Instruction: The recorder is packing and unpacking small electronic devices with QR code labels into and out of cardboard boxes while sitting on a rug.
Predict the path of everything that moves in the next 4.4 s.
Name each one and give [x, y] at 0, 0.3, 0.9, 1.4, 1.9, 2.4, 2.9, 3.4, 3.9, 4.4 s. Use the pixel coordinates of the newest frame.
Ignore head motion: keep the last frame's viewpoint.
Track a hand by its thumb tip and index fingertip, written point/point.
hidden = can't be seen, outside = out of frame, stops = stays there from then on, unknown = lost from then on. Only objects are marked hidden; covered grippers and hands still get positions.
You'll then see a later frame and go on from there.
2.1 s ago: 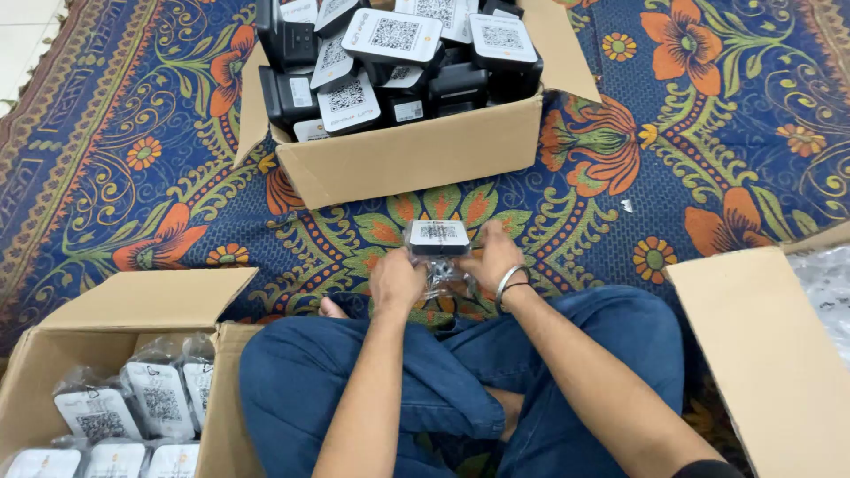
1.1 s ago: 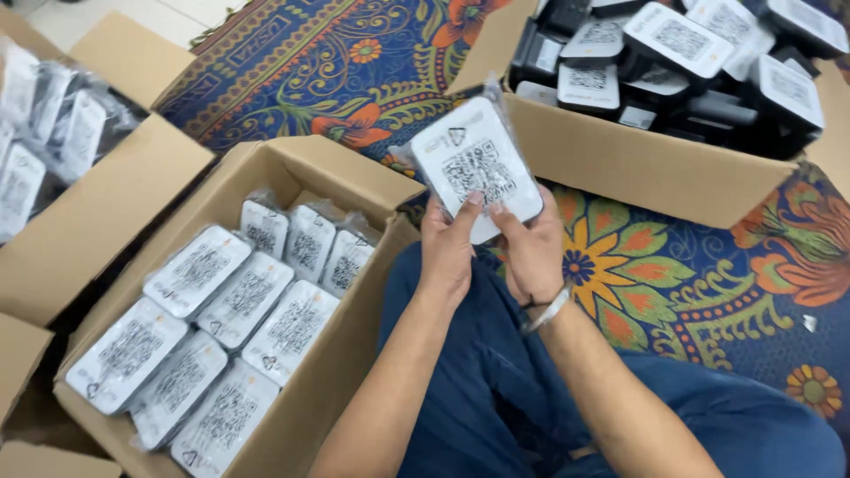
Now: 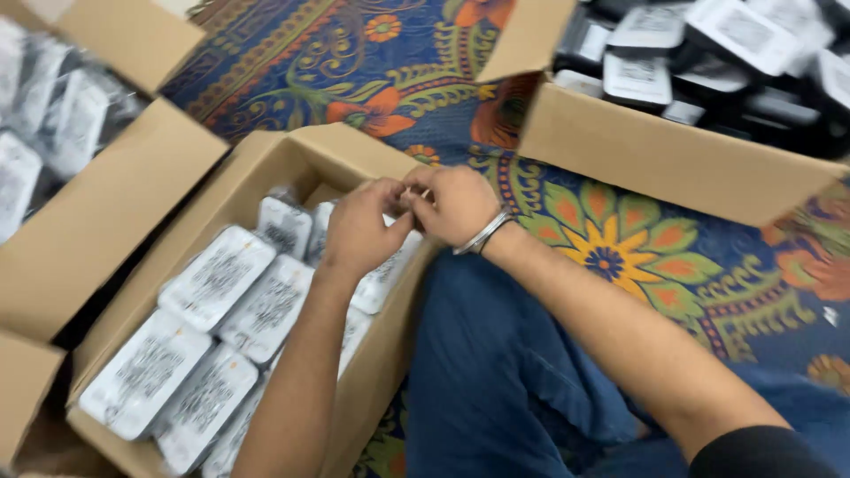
black and white QR code device: [737, 33] [737, 33] [737, 33] [737, 33] [737, 33] [737, 33] [691, 49] [717, 89] [584, 306] [588, 313]
clear plastic bag: hidden hidden hidden outside [756, 241] [607, 205] [620, 212] [609, 209] [532, 190] [550, 214]
left hand: [413, 213]/[404, 194] [837, 249]/[834, 231] outside outside [687, 226]/[682, 242] [593, 176]/[596, 167] [619, 194]/[612, 181] [598, 176]/[596, 172] [599, 225]/[608, 221] [615, 239]/[595, 252]
right hand: [407, 199]/[407, 189] outside outside outside [810, 345]/outside [658, 183]/[641, 178] [704, 65]/[737, 88] [794, 112]/[762, 108] [642, 325]/[637, 315] [653, 324]/[624, 305]

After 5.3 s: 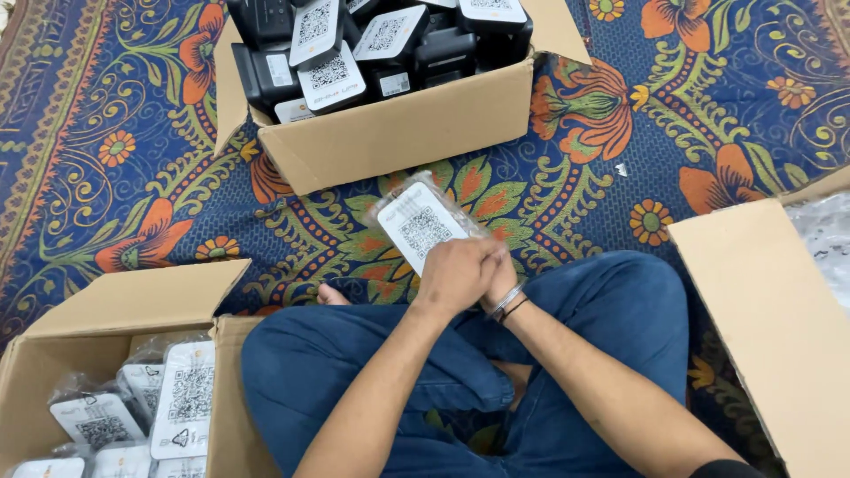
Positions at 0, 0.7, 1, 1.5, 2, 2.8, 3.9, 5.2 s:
black and white QR code device: [424, 230] [416, 218] [412, 219] [437, 227] [450, 244] [342, 229] [116, 405] hidden
clear plastic bag: [425, 223] [425, 230] [429, 241] [443, 253] [446, 253] [337, 228] [117, 404] hidden
left hand: [500, 253]/[503, 248] [428, 229]/[432, 225] [418, 231]/[422, 229] [431, 240]/[437, 237] [441, 270]/[424, 260] [341, 258]/[348, 236] [100, 428]/[64, 434] outside
right hand: [482, 245]/[470, 242] [456, 255]/[443, 243] [477, 239]/[494, 214] [478, 240]/[461, 256] [476, 262]/[486, 223] [402, 281]/[391, 224] [116, 369]/[89, 348] outside

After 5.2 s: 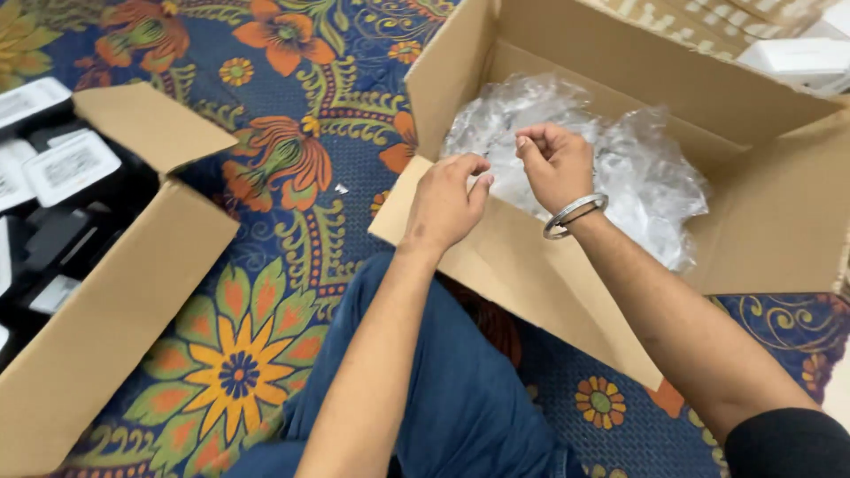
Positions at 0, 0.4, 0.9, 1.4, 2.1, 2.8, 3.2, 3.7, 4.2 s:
clear plastic bag: hidden hidden [522, 171] [451, 148] [151, 380] [180, 383] [184, 386] [19, 451] [14, 464]
left hand: [488, 180]/[485, 170] [496, 190]/[492, 171] [499, 193]/[484, 168] [416, 156]/[422, 158] [33, 433]/[57, 438] [163, 376]/[112, 387] [143, 398]/[99, 391] outside outside
right hand: [521, 140]/[519, 136] [541, 185]/[559, 174] [548, 190]/[566, 173] [490, 134]/[500, 108] [227, 309]/[249, 320] [207, 335]/[223, 340] [204, 352]/[212, 345] outside/[12, 333] outside

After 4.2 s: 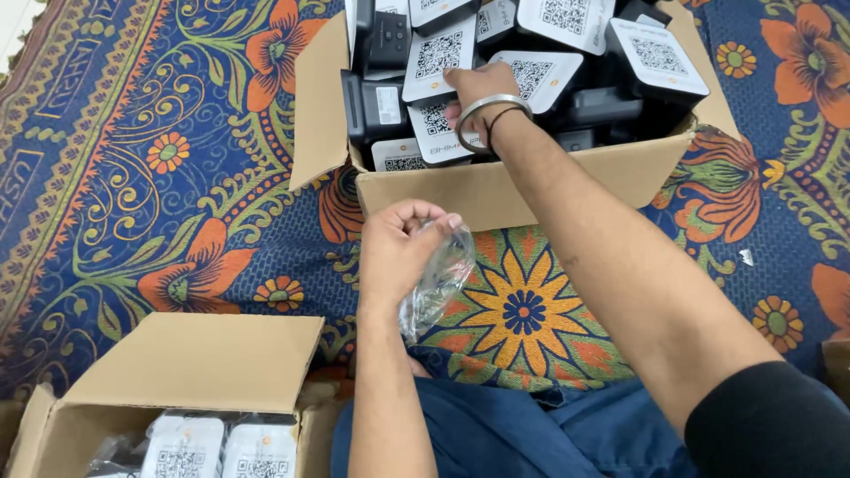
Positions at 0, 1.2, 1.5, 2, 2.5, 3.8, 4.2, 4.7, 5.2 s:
black and white QR code device: [440, 57] [552, 364] [543, 364] [547, 318] [603, 332] [543, 301] [593, 353] [589, 337] outside
clear plastic bag: [438, 276] [437, 367] [500, 369] [562, 328] [640, 359] [585, 351] [611, 384] [593, 349] outside
left hand: [455, 220]/[446, 222] [504, 286]/[512, 286] [525, 327]/[520, 319] [623, 372]/[617, 365] [664, 429]/[661, 410] [530, 303]/[522, 292] [553, 356]/[549, 346] [534, 327]/[515, 322] [420, 439]/[405, 399]
right hand: [446, 70]/[454, 89] [595, 363]/[560, 332] [567, 345]/[544, 336] [557, 331]/[542, 321] [582, 326]/[578, 299] [643, 308]/[624, 307] [589, 354]/[585, 360] [589, 345]/[575, 314] [526, 446]/[511, 346]

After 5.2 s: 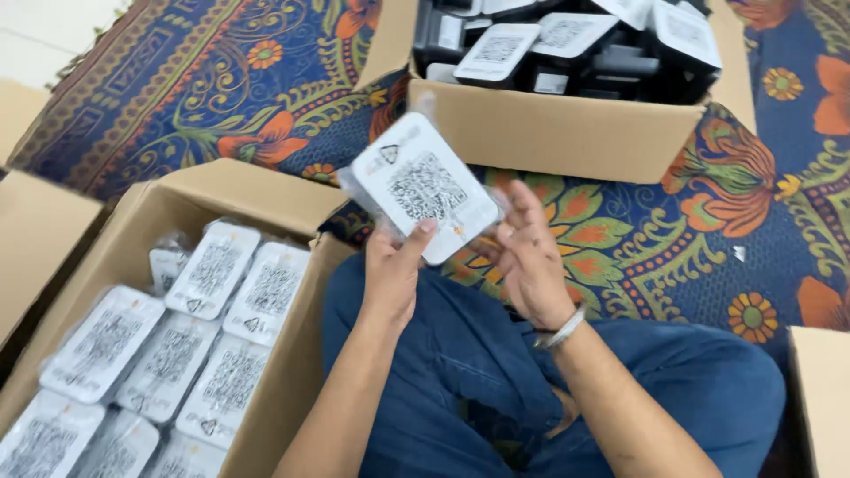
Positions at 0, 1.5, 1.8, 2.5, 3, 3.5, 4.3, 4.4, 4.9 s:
black and white QR code device: [424, 187] [153, 259] [153, 259] [164, 236] stops
clear plastic bag: [420, 187] [153, 259] [153, 259] [164, 236] stops
clear plastic bag: hidden hidden hidden hidden hidden hidden [721, 219] [645, 194] [542, 207]
left hand: [432, 222]/[428, 202] [124, 286]/[78, 282] [163, 290]/[85, 280] [427, 155]/[414, 140] outside outside [678, 206]/[694, 203] [587, 178]/[595, 179] [529, 203]/[529, 173]
right hand: [503, 229]/[510, 182] [163, 230]/[167, 218] [158, 233]/[186, 219] [501, 132]/[501, 143] outside outside [768, 299]/[785, 264] [699, 252]/[692, 251] [565, 235]/[567, 225]

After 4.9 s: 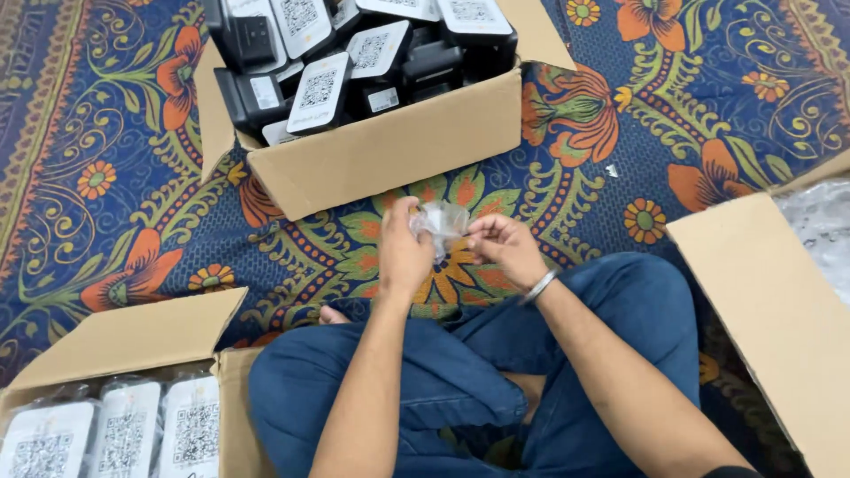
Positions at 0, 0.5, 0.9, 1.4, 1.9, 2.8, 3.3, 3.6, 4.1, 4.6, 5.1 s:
black and white QR code device: [471, 15] [471, 15] [471, 15] [476, 24] [511, 33] [454, 245] [436, 232] [471, 221] [447, 216] [428, 223] [433, 222]
clear plastic bag: [440, 226] [439, 232] [395, 183] [446, 191] [435, 220] [377, 221] [419, 224] [477, 229] [459, 229] [442, 241] [449, 247]
left hand: [426, 229]/[411, 201] [418, 240]/[406, 226] [368, 151]/[368, 152] [424, 161]/[421, 159] [418, 189]/[414, 185] [448, 232]/[441, 235] [489, 257]/[488, 254] [535, 290]/[539, 284] [452, 232]/[461, 238] [430, 233]/[436, 233] [431, 231]/[440, 234]
right hand: [474, 241]/[472, 229] [486, 229]/[482, 228] [497, 178]/[482, 178] [490, 26]/[478, 49] [545, 77]/[523, 76] [488, 249]/[477, 250] [476, 258]/[465, 254] [504, 240]/[479, 232] [489, 244]/[472, 228] [493, 242]/[507, 213] [502, 225]/[491, 245]

